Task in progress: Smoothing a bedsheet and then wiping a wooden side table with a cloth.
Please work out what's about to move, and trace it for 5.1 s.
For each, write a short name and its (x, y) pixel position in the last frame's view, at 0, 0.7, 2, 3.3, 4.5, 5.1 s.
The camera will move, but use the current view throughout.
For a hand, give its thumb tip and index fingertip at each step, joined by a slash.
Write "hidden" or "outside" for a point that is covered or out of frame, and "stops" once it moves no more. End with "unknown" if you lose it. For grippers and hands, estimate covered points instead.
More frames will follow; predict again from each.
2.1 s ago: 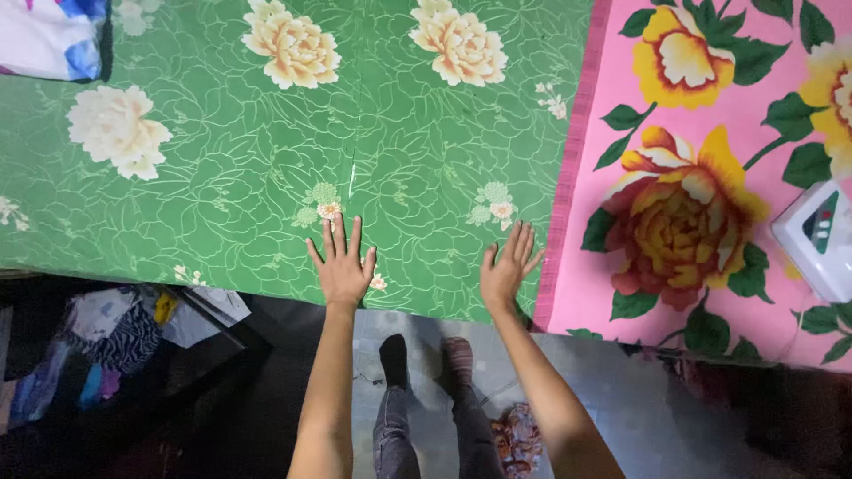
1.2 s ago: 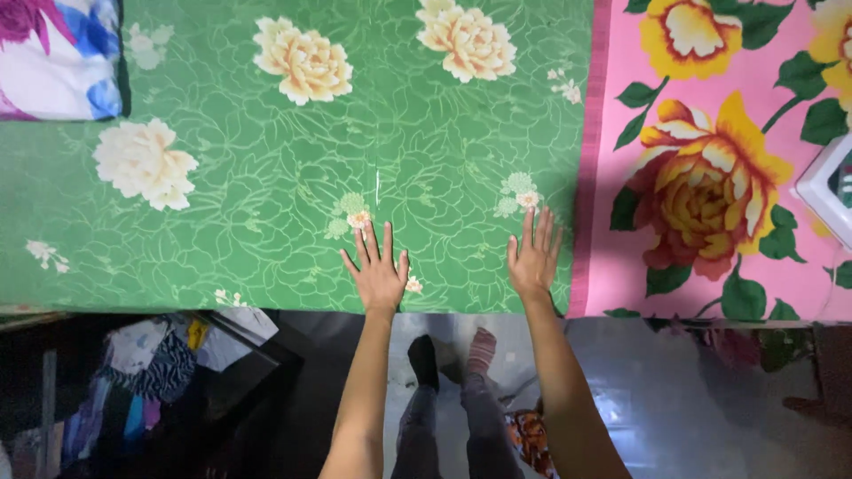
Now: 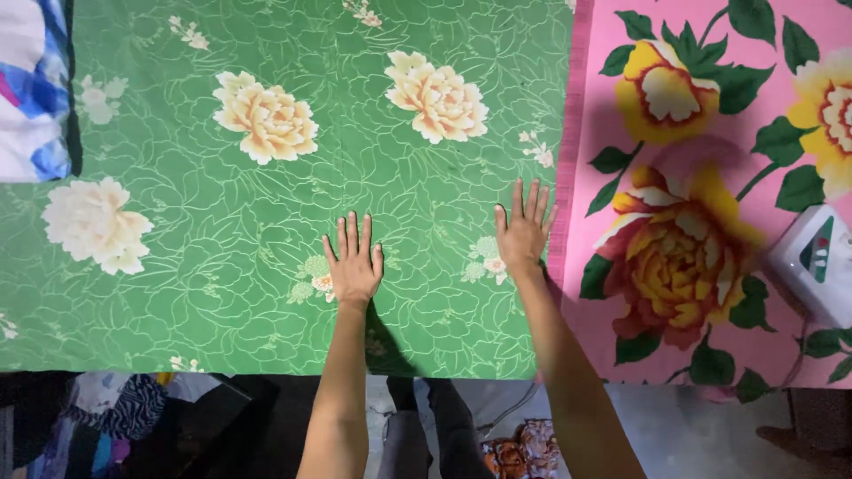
left hand: (377, 247)/(366, 217) (376, 246)/(365, 215) (396, 180)/(381, 150) (397, 188)/(380, 157) (250, 272)/(207, 263) (251, 269)/(209, 259)
right hand: (496, 209)/(519, 180) (491, 191)/(506, 159) (424, 190)/(429, 151) (471, 175)/(489, 141) (330, 238)/(319, 201) (324, 241)/(310, 206)

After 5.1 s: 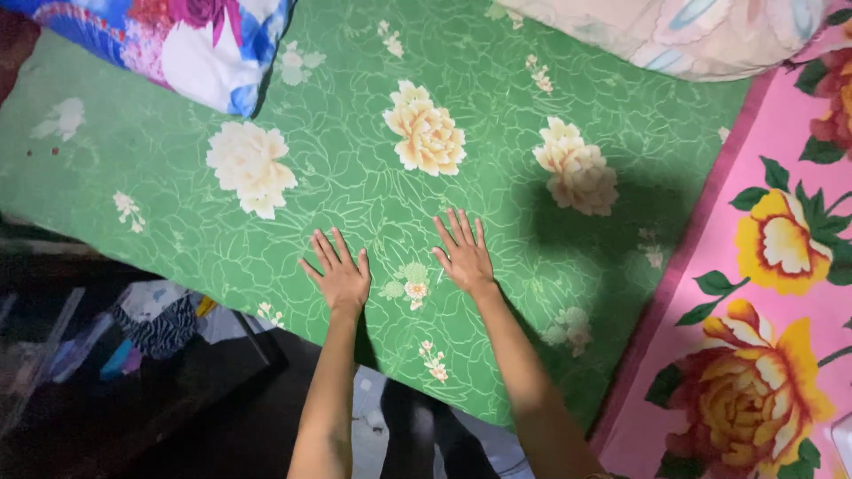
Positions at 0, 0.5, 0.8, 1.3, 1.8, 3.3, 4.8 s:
left hand: (362, 248)/(332, 226) (378, 231)/(346, 203) (438, 244)/(430, 206) (517, 278)/(525, 242) (521, 287)/(532, 253) (522, 281)/(542, 254) (460, 238)/(459, 207)
right hand: (433, 249)/(435, 216) (443, 245)/(453, 213) (482, 250)/(506, 225) (555, 298)/(589, 288) (559, 308)/(593, 297) (555, 310)/(591, 300) (500, 244)/(522, 214)

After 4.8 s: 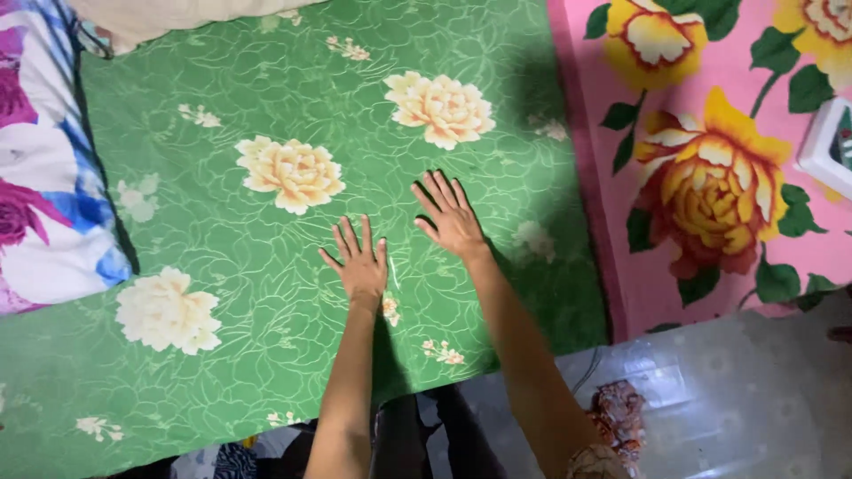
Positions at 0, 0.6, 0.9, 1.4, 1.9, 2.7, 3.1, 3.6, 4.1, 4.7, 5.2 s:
left hand: (383, 239)/(362, 215) (329, 234)/(310, 207) (307, 227)/(269, 214) (342, 236)/(301, 226) (353, 241)/(314, 230) (359, 300)/(330, 278) (275, 347)/(240, 340) (259, 365)/(224, 365) (259, 368)/(222, 369) (301, 359)/(261, 368) (369, 336)/(329, 339)
right hand: (416, 221)/(413, 183) (415, 206)/(418, 172) (417, 206)/(420, 173) (422, 205)/(423, 173) (421, 207)/(422, 174) (418, 258)/(399, 232) (357, 271)/(340, 244) (285, 327)/(255, 311) (266, 345)/(230, 334) (309, 344)/(273, 335) (378, 300)/(350, 276)

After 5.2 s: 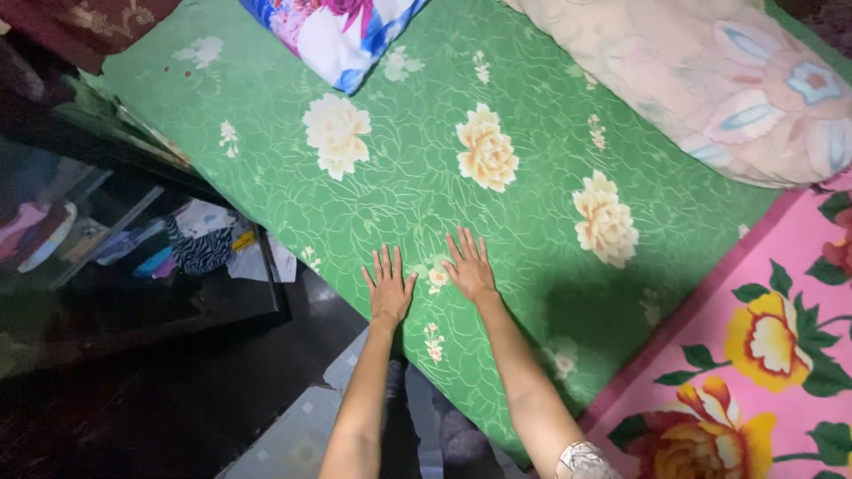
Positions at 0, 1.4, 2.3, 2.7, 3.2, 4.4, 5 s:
left hand: (416, 272)/(395, 245) (394, 282)/(378, 254) (335, 206)/(300, 190) (327, 195)/(304, 173) (346, 200)/(323, 172) (296, 201)/(274, 184) (355, 241)/(347, 213)
right hand: (442, 262)/(447, 231) (420, 257)/(410, 224) (343, 182)/(335, 149) (346, 186)/(338, 155) (347, 185)/(338, 157) (351, 181)/(338, 156) (371, 212)/(358, 183)

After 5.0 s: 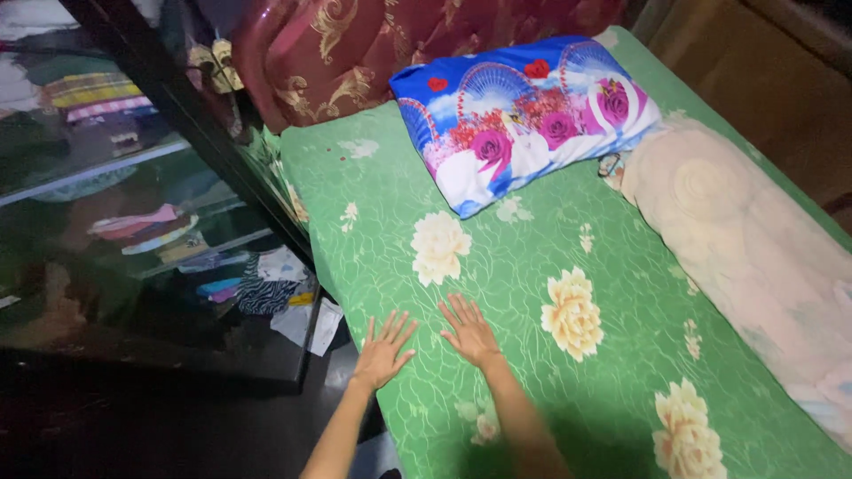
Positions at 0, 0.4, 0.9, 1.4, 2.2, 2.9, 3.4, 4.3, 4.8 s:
left hand: (416, 355)/(418, 324) (408, 353)/(387, 329) (451, 415)/(449, 383) (476, 444)/(458, 410) (470, 438)/(455, 406) outside/(556, 475) outside outside outside
right hand: (441, 332)/(440, 301) (475, 344)/(489, 318) (486, 405)/(492, 372) (507, 426)/(518, 393) (577, 462)/(615, 445) outside outside outside outside

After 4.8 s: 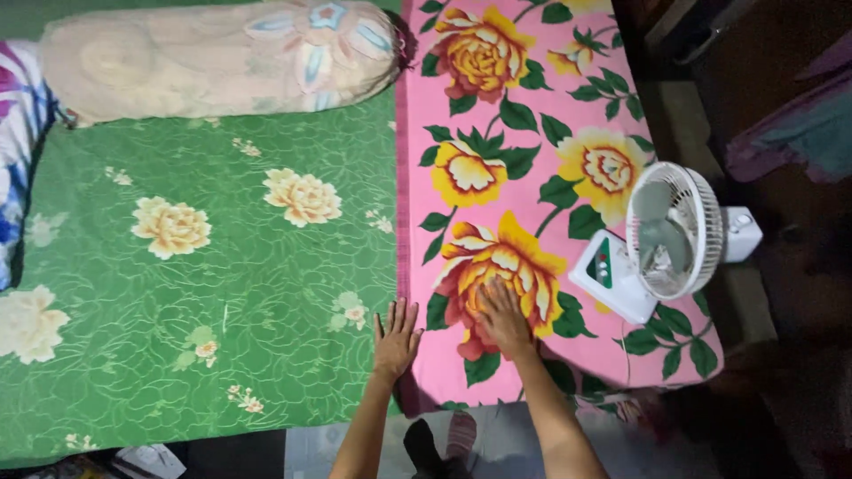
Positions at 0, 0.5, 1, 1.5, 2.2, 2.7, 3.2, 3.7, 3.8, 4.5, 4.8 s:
left hand: (422, 330)/(414, 302) (436, 337)/(423, 313) (436, 348)/(416, 321) (434, 349)/(418, 323) (436, 355)/(418, 327) (443, 384)/(429, 352) (441, 401)/(432, 365) (453, 433)/(449, 408) (466, 440)/(463, 420) outside outside
right hand: (475, 319)/(475, 288) (470, 326)/(481, 294) (524, 344)/(525, 313) (500, 335)/(511, 309) (549, 358)/(559, 331) (516, 372)/(532, 341) (542, 395)/(557, 369) outside/(638, 471) outside outside outside

